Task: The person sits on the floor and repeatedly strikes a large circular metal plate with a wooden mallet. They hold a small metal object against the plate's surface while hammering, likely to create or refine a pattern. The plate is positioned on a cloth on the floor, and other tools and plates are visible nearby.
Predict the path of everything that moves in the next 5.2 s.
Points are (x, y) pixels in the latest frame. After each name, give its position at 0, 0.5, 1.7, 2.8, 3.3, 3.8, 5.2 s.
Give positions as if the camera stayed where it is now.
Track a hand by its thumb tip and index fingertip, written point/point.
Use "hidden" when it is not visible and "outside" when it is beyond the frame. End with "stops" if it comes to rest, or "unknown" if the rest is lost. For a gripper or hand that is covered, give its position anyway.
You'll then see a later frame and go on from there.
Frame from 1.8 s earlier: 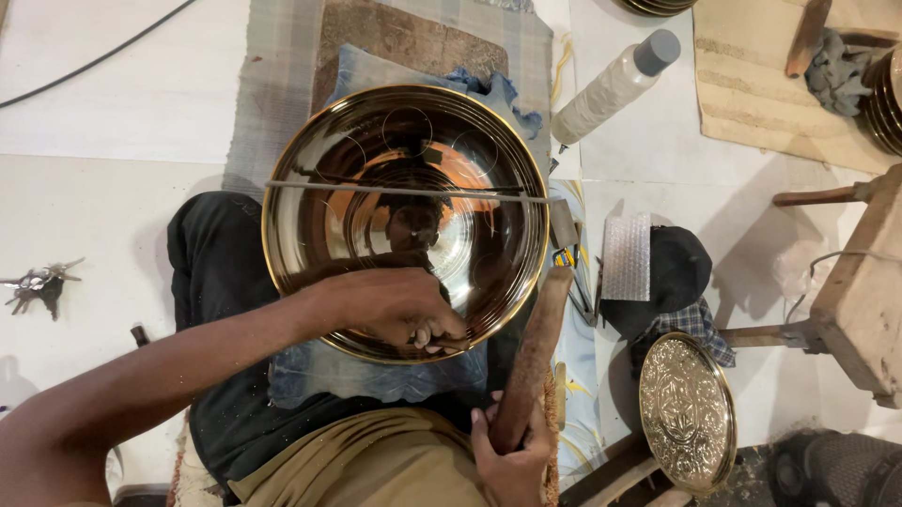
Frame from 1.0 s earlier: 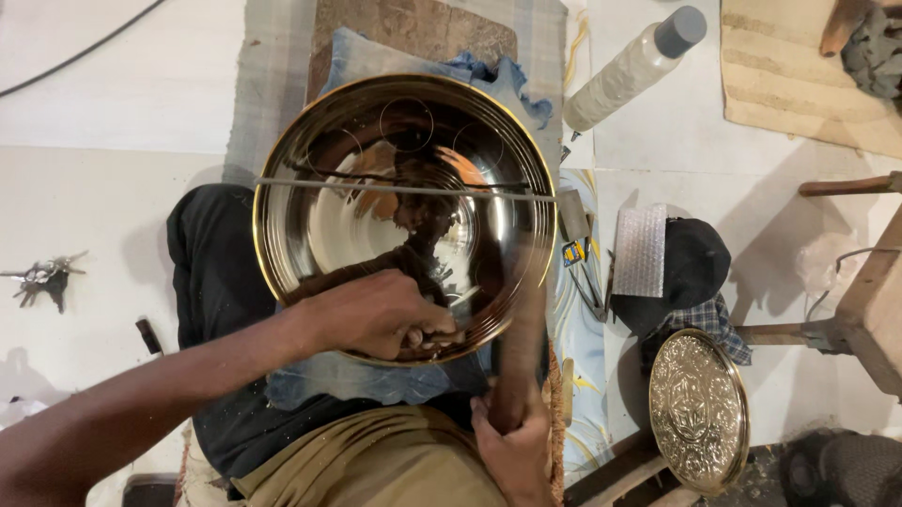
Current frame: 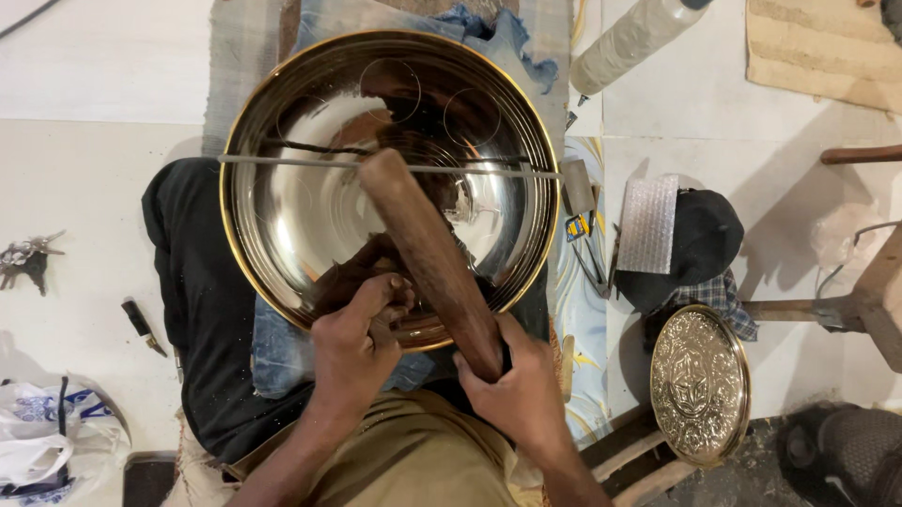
wooden mallet stick: (434, 262) (385, 260) (471, 273) (479, 336) (522, 286) (446, 274) (350, 195)
small metal chisel: (392, 307) (394, 309) (434, 306) (434, 319) (429, 298) (402, 296) (399, 282)
left hand: (382, 316)/(397, 277) (383, 309)/(396, 278) (409, 320)/(443, 295) (405, 309)/(446, 313) (408, 313)/(446, 286) (389, 302)/(421, 275) (389, 281)/(395, 267)
right hand: (460, 356)/(479, 326) (508, 319)/(505, 282) (503, 362)/(514, 332) (475, 396)/(492, 383) (492, 360)/(509, 337) (496, 361)/(505, 331) (497, 289)/(495, 241)

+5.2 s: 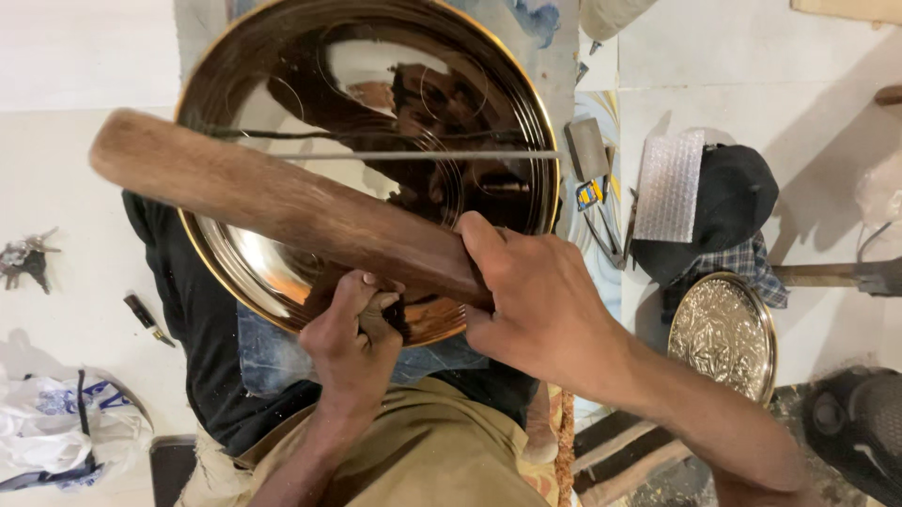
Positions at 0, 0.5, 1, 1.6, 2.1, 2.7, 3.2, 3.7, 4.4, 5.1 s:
wooden mallet stick: (299, 214) (354, 198) (406, 252) (490, 281) (535, 351) (528, 261) (453, 198) (414, 209) (420, 189) (279, 244)
small metal chisel: (381, 300) (398, 296) (407, 299) (419, 302) (436, 316) (423, 295) (398, 286) (398, 285) (362, 270) (364, 300)
left hand: (370, 298)/(374, 284) (384, 308)/(399, 277) (389, 317)/(422, 282) (411, 312)/(431, 295) (401, 308)/(447, 302) (387, 305)/(426, 283) (367, 311)/(401, 267) (363, 316)/(393, 275) (355, 283)/(360, 256) (365, 302)/(366, 276)
right hand: (490, 317)/(486, 258) (501, 315)/(507, 265) (508, 340)/(517, 291) (469, 367)/(495, 359) (484, 382)/(503, 372) (491, 344)/(506, 325) (480, 325)/(488, 283) (488, 322)/(497, 285) (450, 314)/(471, 275) (455, 308)/(442, 246)

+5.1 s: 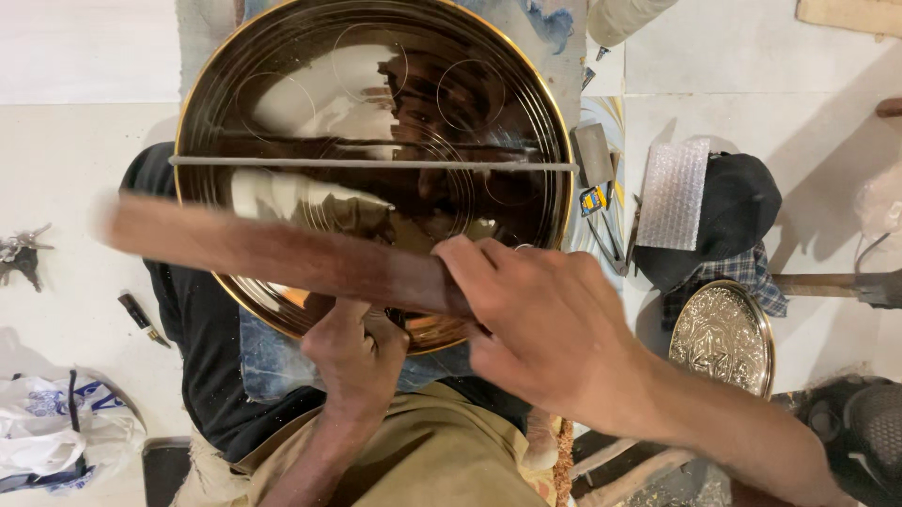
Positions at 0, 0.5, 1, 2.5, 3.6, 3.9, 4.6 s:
wooden mallet stick: (296, 261) (331, 216) (429, 240) (470, 279) (351, 227) (358, 259) (326, 200)
small metal chisel: (375, 313) (391, 295) (415, 298) (424, 294) (379, 293) (375, 289) (364, 278)
left hand: (375, 314)/(377, 288) (376, 313)/(388, 281) (390, 314)/(423, 277) (377, 308)/(420, 282) (364, 312)/(379, 291) (357, 315)/(366, 291) (356, 286)/(351, 254)
right hand: (477, 328)/(465, 265) (499, 328)/(500, 281) (513, 338)/(524, 297) (509, 359)/(526, 329) (494, 321)/(497, 271) (502, 332)/(497, 283) (468, 312)/(468, 265)

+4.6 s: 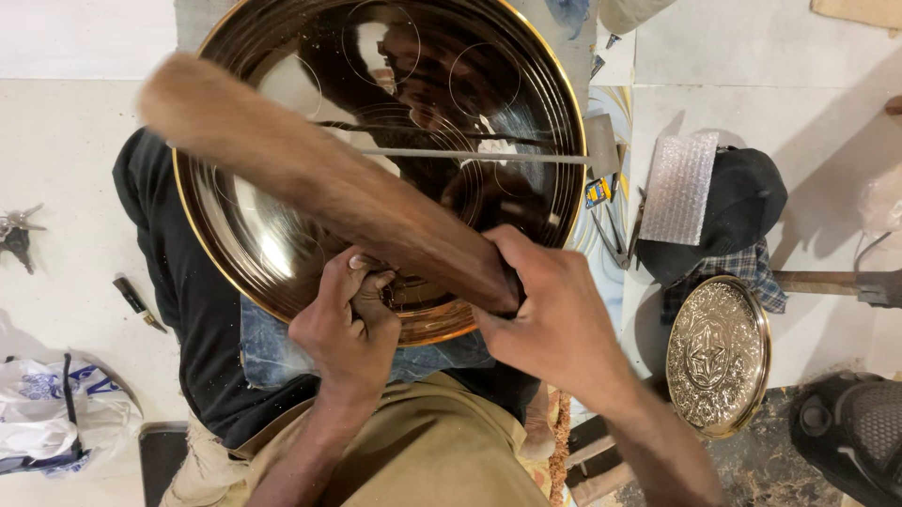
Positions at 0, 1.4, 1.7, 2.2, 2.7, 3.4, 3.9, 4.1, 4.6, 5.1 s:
wooden mallet stick: (335, 189) (424, 204) (463, 262) (506, 326) (522, 304) (373, 241) (323, 233) (342, 244) (271, 197) (256, 226)
small metal chisel: (372, 270) (418, 267) (414, 284) (436, 291) (430, 287) (391, 288) (365, 288) (361, 290) (339, 265) (348, 280)
left hand: (364, 277)/(359, 245) (378, 299)/(409, 263) (378, 289)/(422, 262) (385, 276)/(442, 275) (385, 270)/(440, 268) (358, 292)/(373, 257) (363, 301)/(366, 274) (355, 293)/(361, 271) (335, 271)/(333, 240) (351, 290)/(345, 249)
right hand: (480, 307)/(481, 259) (525, 332)/(530, 276) (516, 365)/(546, 315) (478, 394)/(502, 383) (505, 373)/(529, 342) (520, 315)/(522, 260) (515, 302)/(509, 243) (511, 307)/(503, 248) (483, 293)/(488, 238) (446, 274)/(427, 188)

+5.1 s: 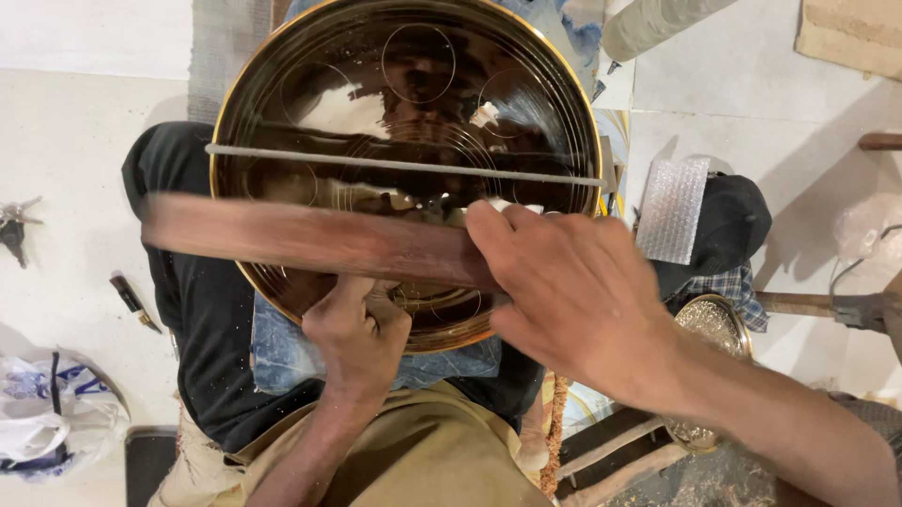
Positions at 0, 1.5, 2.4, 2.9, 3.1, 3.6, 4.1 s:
wooden mallet stick: (324, 242) (558, 270) (294, 238) (305, 257) (263, 222) (173, 214) (443, 217)
small metal chisel: (381, 292) (424, 271) (364, 298) (345, 282) (336, 274) (339, 286) (379, 292)
left hand: (381, 301)/(381, 262) (374, 269)/(420, 251) (365, 302)/(364, 270) (363, 299)/(361, 279) (341, 305)/(326, 252) (353, 321)/(332, 271) (344, 319)/(380, 280)
right hand: (491, 291)/(481, 214) (509, 351)/(525, 329) (502, 310)/(498, 250) (493, 309)/(477, 257) (466, 318)/(445, 247) (431, 335)/(410, 254) (465, 362)/(481, 319)

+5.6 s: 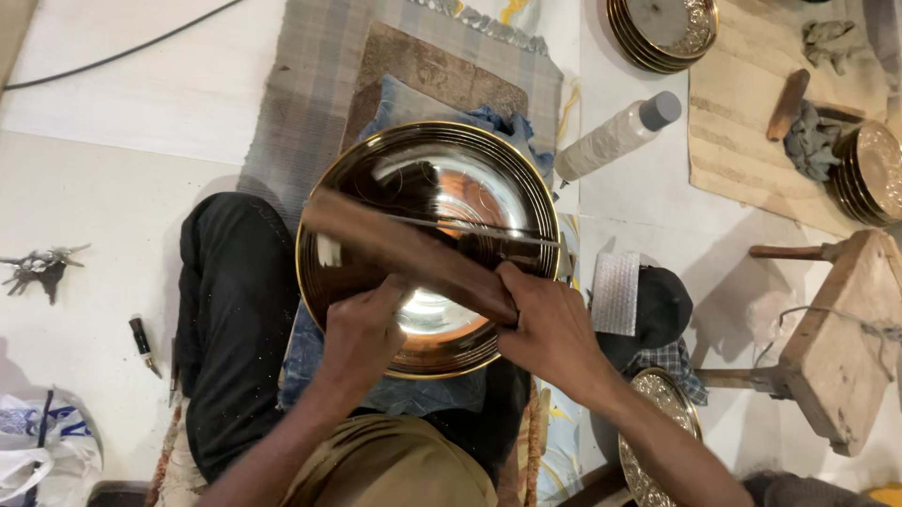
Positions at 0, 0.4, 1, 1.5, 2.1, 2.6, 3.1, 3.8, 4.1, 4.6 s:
wooden mallet stick: (411, 258) (410, 267) (562, 308) (603, 253) (595, 258) (530, 341) (520, 345) (497, 387) (478, 370) (523, 391)
small metal chisel: hidden (389, 305) (393, 272) (452, 274) (476, 298) (483, 311) (486, 322) (471, 337) (465, 324) (470, 326)
large shiny brass plate: (428, 249) (428, 249) (425, 247) (415, 245) (418, 238) (424, 231) stops
left hand: (391, 306)/(411, 278) (387, 309)/(390, 281) (406, 294)/(409, 260) (432, 285)/(466, 270) (446, 303)/(489, 291) (445, 304)/(498, 307) (453, 308)/(488, 316) (448, 323)/(462, 322) (446, 312)/(474, 329) (448, 308)/(470, 314)
right hand: (507, 330)/(507, 295) (506, 331)/(501, 275) (491, 355)/(503, 355) (525, 317)/(537, 298) (518, 317)/(530, 311) (495, 382)/(510, 375) (498, 376)/(509, 372) (493, 371)/(501, 376) (485, 374)/(503, 365) (496, 377)/(502, 365)

